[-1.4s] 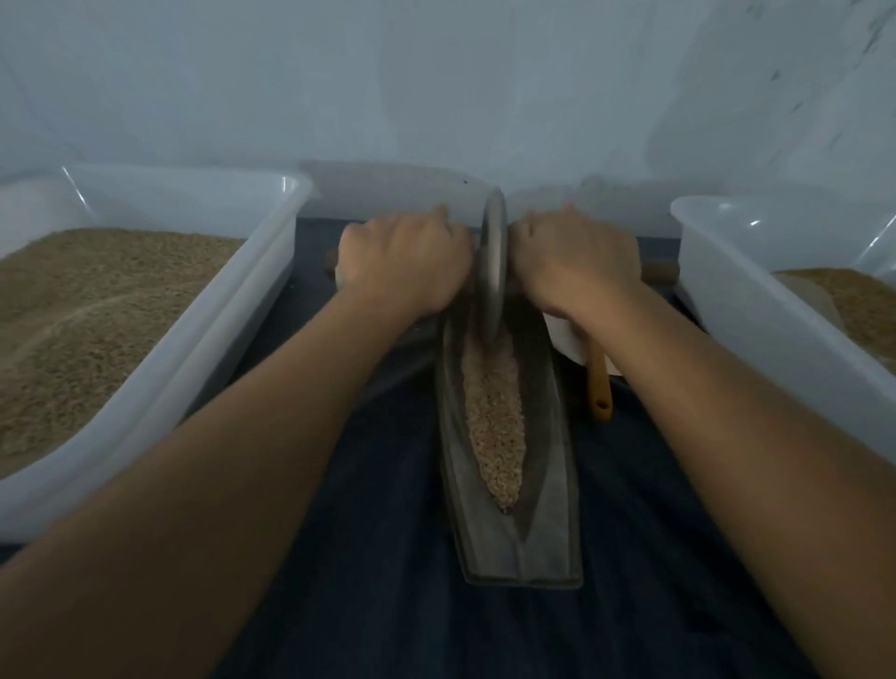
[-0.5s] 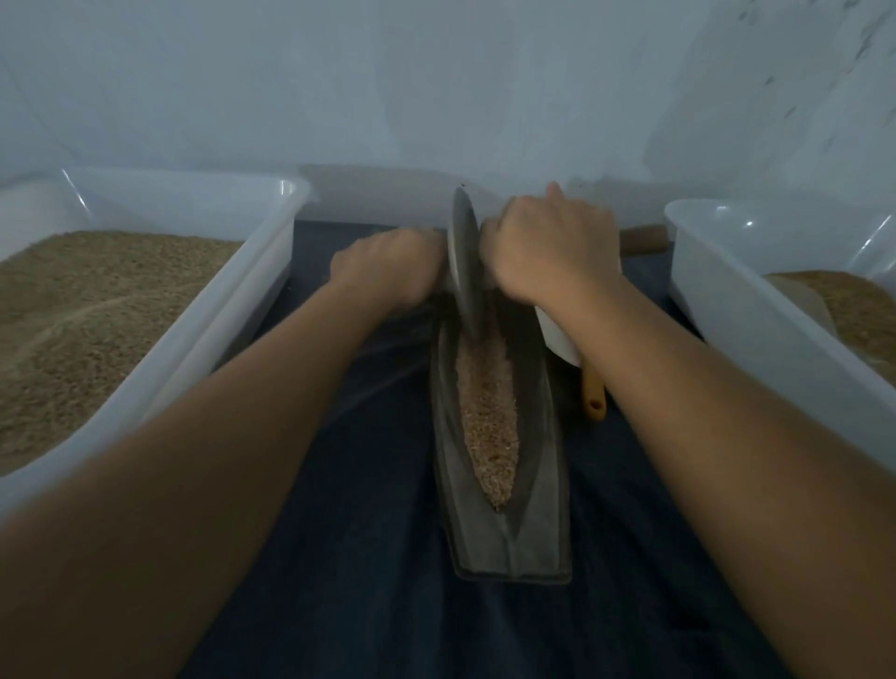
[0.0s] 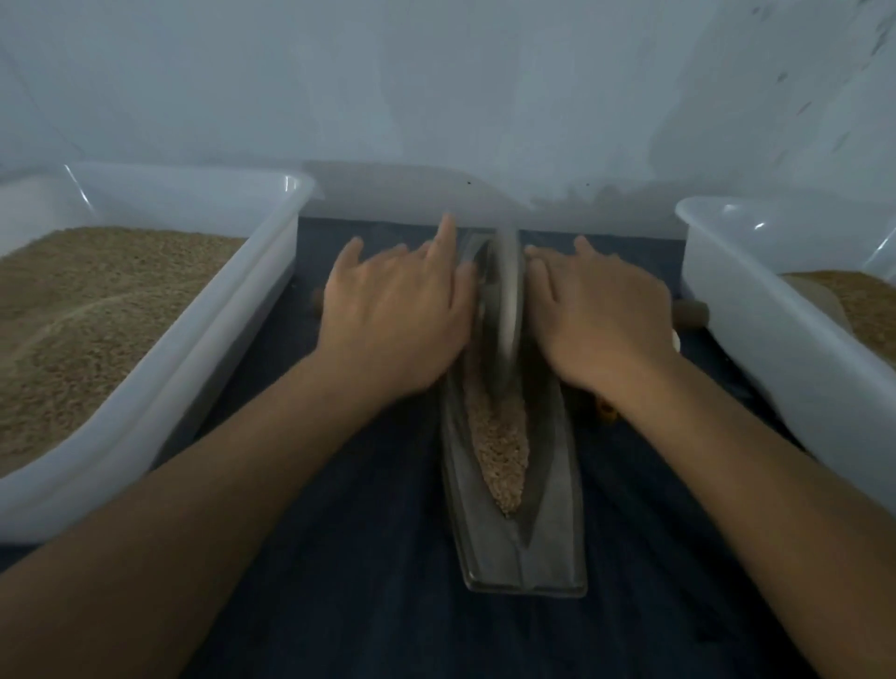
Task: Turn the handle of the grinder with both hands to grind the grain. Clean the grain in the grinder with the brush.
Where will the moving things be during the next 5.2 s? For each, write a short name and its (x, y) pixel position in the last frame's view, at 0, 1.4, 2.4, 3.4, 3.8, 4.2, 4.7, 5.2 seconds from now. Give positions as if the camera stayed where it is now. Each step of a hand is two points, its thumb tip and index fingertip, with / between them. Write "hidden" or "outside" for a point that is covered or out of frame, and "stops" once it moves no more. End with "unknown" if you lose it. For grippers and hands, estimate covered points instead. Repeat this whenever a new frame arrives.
metal grinding wheel with wooden handle: (504, 308) (508, 349) (499, 269) (505, 323) (504, 293) (488, 296) (470, 266) (431, 248)
orange-handled brush: (605, 407) (605, 407) (605, 407) (605, 407) (605, 407) (605, 407) (604, 353) (629, 266)
left hand: (464, 263)/(444, 224) (467, 301)/(456, 253) (461, 214)/(453, 250) (464, 273)/(459, 268) (475, 240)/(464, 231) (446, 283)/(422, 288) (426, 240)/(406, 305) (391, 256)/(396, 307)
right hand: (534, 257)/(531, 266) (540, 295)/(542, 266) (537, 228)/(543, 259) (539, 275)/(537, 306) (524, 241)/(531, 298) (536, 223)/(506, 192) (632, 403)/(579, 379) (641, 254)/(634, 251)

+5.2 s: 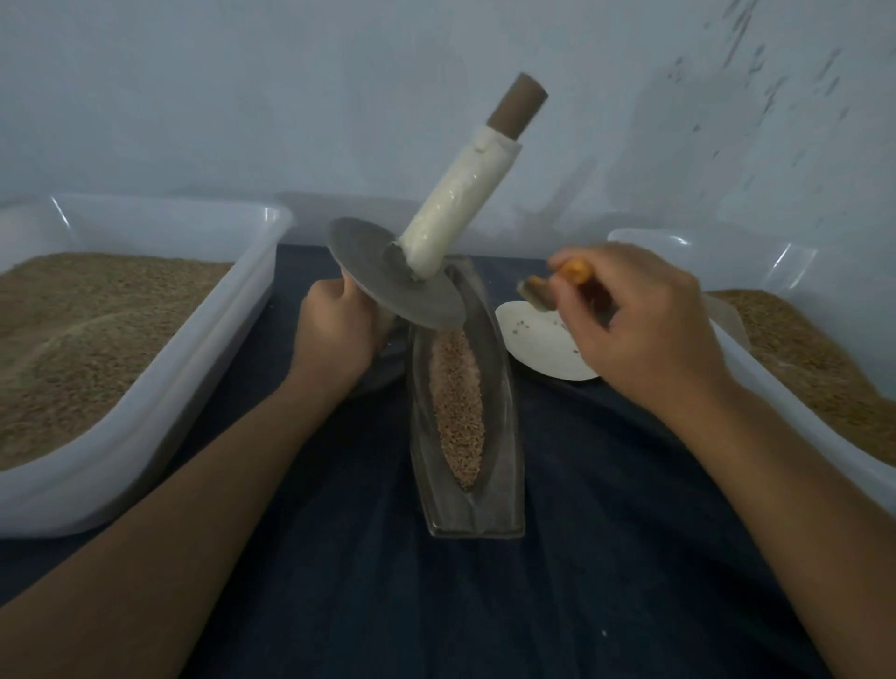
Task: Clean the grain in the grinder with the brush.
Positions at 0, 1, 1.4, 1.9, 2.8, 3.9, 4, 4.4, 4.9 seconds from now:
metal grinding wheel with wooden handle: (399, 272) (348, 246) (368, 252) (395, 266) (369, 251) (393, 267) (389, 267) (394, 268) (404, 288)
orange-handled brush: (557, 284) (491, 253) (473, 309) (524, 314) (516, 348) (500, 331) (506, 327) (550, 280) (560, 320)
left hand: (364, 279)/(369, 322) (317, 270)/(339, 295) (335, 278)/(348, 300) (363, 289)/(367, 312) (340, 278)/(359, 299) (364, 292)/(368, 314) (364, 293)/(366, 315) (367, 298)/(367, 316) (367, 281)/(361, 325)
right hand: (566, 275)/(561, 272) (524, 192)/(529, 231) (495, 249)/(510, 287) (560, 216)/(586, 259) (541, 248)/(566, 293) (524, 255)/(539, 305) (535, 251)/(545, 299) (599, 209)/(596, 248) (553, 335)/(547, 330)

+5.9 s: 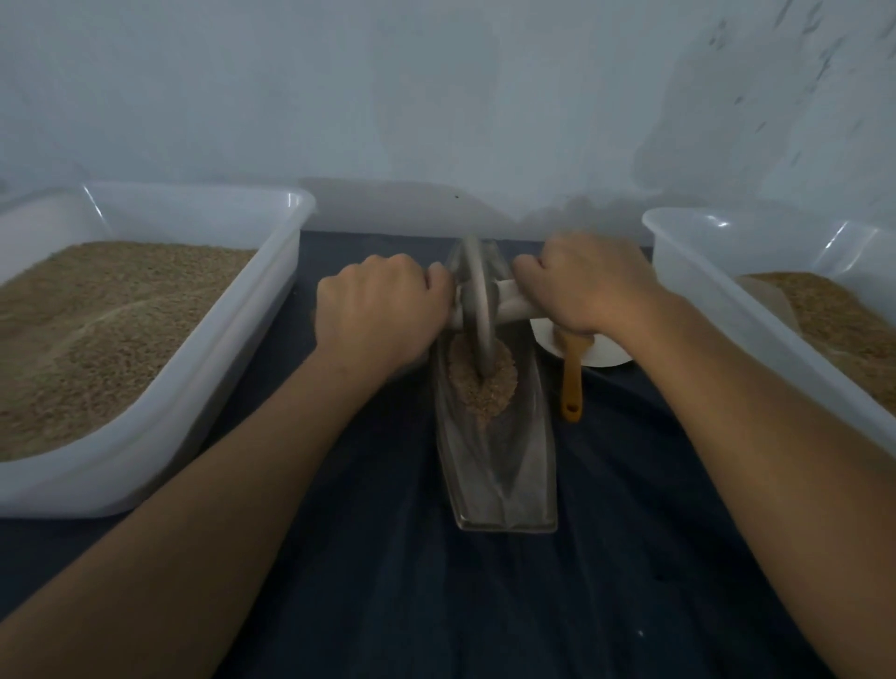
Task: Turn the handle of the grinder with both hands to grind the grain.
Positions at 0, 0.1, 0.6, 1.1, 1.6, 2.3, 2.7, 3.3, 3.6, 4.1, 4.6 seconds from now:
metal grinding wheel with wooden handle: (480, 304) (481, 293) (488, 343) (490, 320) (488, 290) (483, 294) (491, 344) (492, 308) (491, 344) (491, 308) (488, 298)
left hand: (433, 258)/(405, 305) (436, 250)/(406, 289) (433, 317)/(407, 333) (441, 284)/(422, 309) (457, 253)/(417, 277) (435, 263)/(413, 277) (434, 314)/(412, 350) (436, 274)/(421, 294) (423, 311)/(404, 347) (448, 277)/(416, 293) (450, 254)/(410, 281)
right hand: (522, 253)/(556, 294) (523, 255)/(551, 288) (568, 292)/(588, 349) (556, 283)/(576, 328) (544, 280)/(553, 286) (525, 260)/(550, 289) (570, 300)/(587, 356) (553, 277)/(568, 309) (567, 299)/(585, 357) (554, 271)/(568, 311) (546, 260)/(561, 295)

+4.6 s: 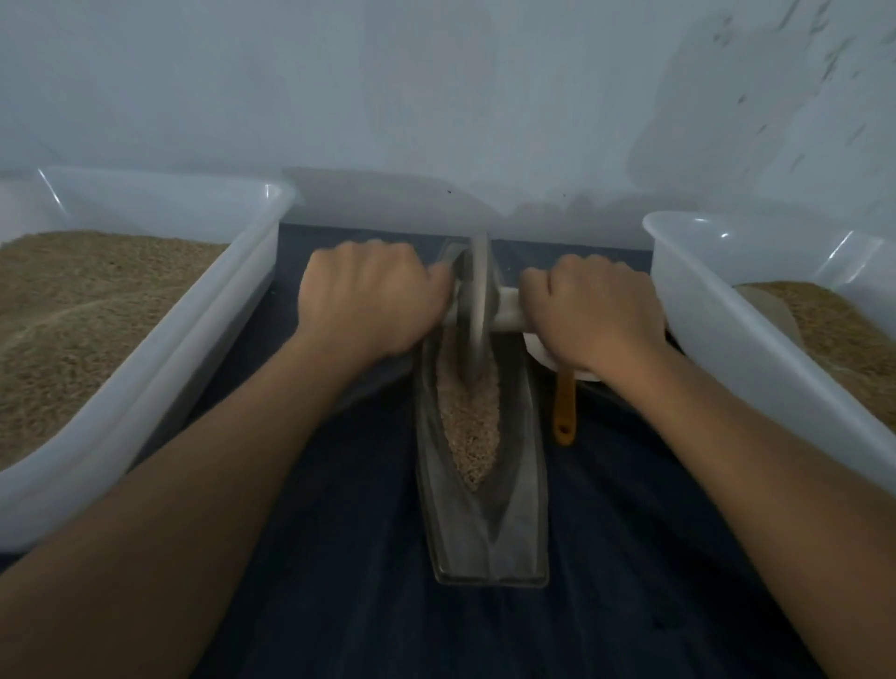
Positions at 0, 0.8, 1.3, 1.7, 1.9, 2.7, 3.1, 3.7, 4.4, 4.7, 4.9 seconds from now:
metal grinding wheel with wooden handle: (479, 305) (478, 298) (478, 361) (486, 304) (485, 357) (471, 355) (467, 295) (473, 344) (484, 367) (476, 293) (483, 339)
left hand: (438, 257)/(395, 285) (435, 253)/(397, 279) (414, 327)/(390, 372) (449, 252)/(408, 283) (427, 313)/(394, 355) (411, 314)/(381, 361) (425, 265)/(400, 285) (414, 312)/(383, 354) (425, 318)/(395, 359) (419, 261)/(400, 279) (430, 298)/(399, 339)
right hand: (541, 266)/(556, 304) (540, 266)/(554, 300) (560, 328)/(579, 382) (547, 286)/(563, 307) (572, 316)/(577, 373) (556, 309)/(576, 370) (515, 242)/(548, 289) (552, 301)/(572, 359) (561, 323)/(580, 383) (533, 260)/(554, 297) (555, 307)/(571, 361)

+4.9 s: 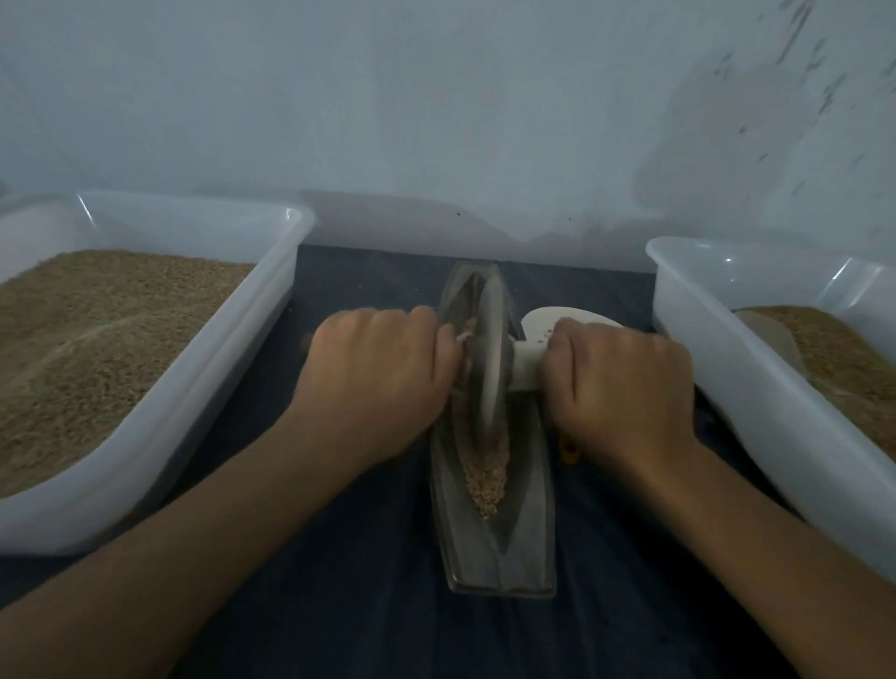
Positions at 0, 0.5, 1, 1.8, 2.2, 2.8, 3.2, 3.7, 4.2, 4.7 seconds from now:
metal grinding wheel with wooden handle: (493, 360) (489, 316) (495, 393) (494, 374) (497, 330) (486, 299) (504, 401) (475, 330) (472, 303) (485, 386)
left hand: (443, 320)/(413, 359) (438, 274)/(420, 295) (444, 363)/(437, 303) (446, 342)/(427, 295) (463, 287)/(440, 265) (444, 261)/(432, 270) (431, 373)/(421, 322) (433, 309)/(413, 315) (425, 278)/(417, 295) (432, 344)/(414, 318)
right hand: (562, 330)/(577, 382) (553, 294)/(568, 319) (569, 363)/(557, 369) (553, 333)/(543, 363) (549, 319)/(552, 335) (541, 277)/(551, 305) (579, 378)/(560, 335) (543, 298)/(545, 342) (524, 257)/(540, 313) (549, 347)/(542, 336)

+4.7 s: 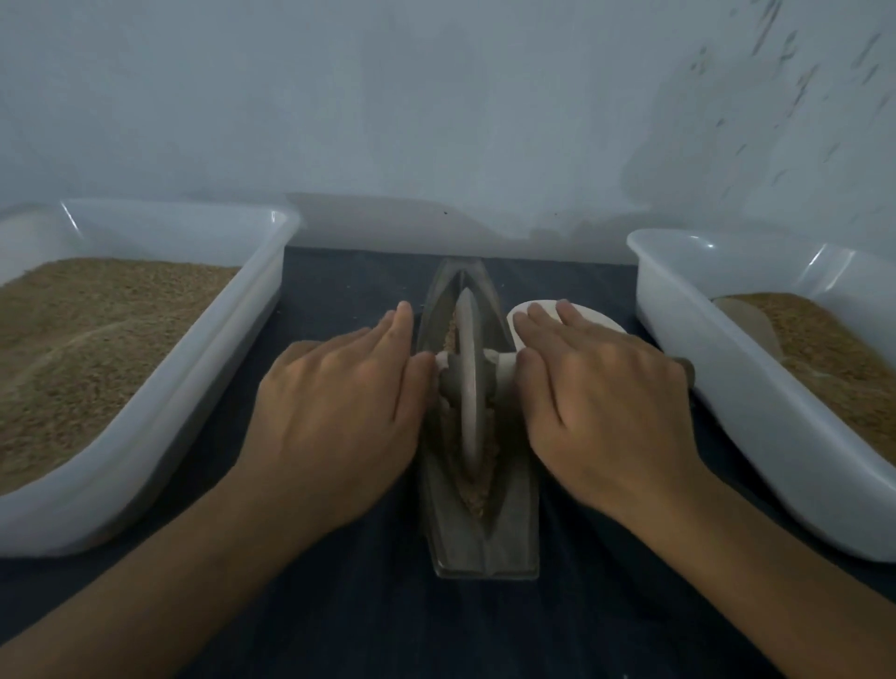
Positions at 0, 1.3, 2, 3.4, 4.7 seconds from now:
metal grinding wheel with wooden handle: (469, 378) (479, 349) (459, 325) (459, 293) (472, 321)
left hand: (415, 338)/(398, 314) (439, 305)/(424, 250) (421, 295)/(411, 273) (431, 270)/(417, 260) (436, 294)/(414, 250)
right hand: (528, 337)/(523, 328) (521, 312)/(517, 324) (503, 288)/(499, 288) (492, 254)/(499, 284) (504, 287)/(514, 294)

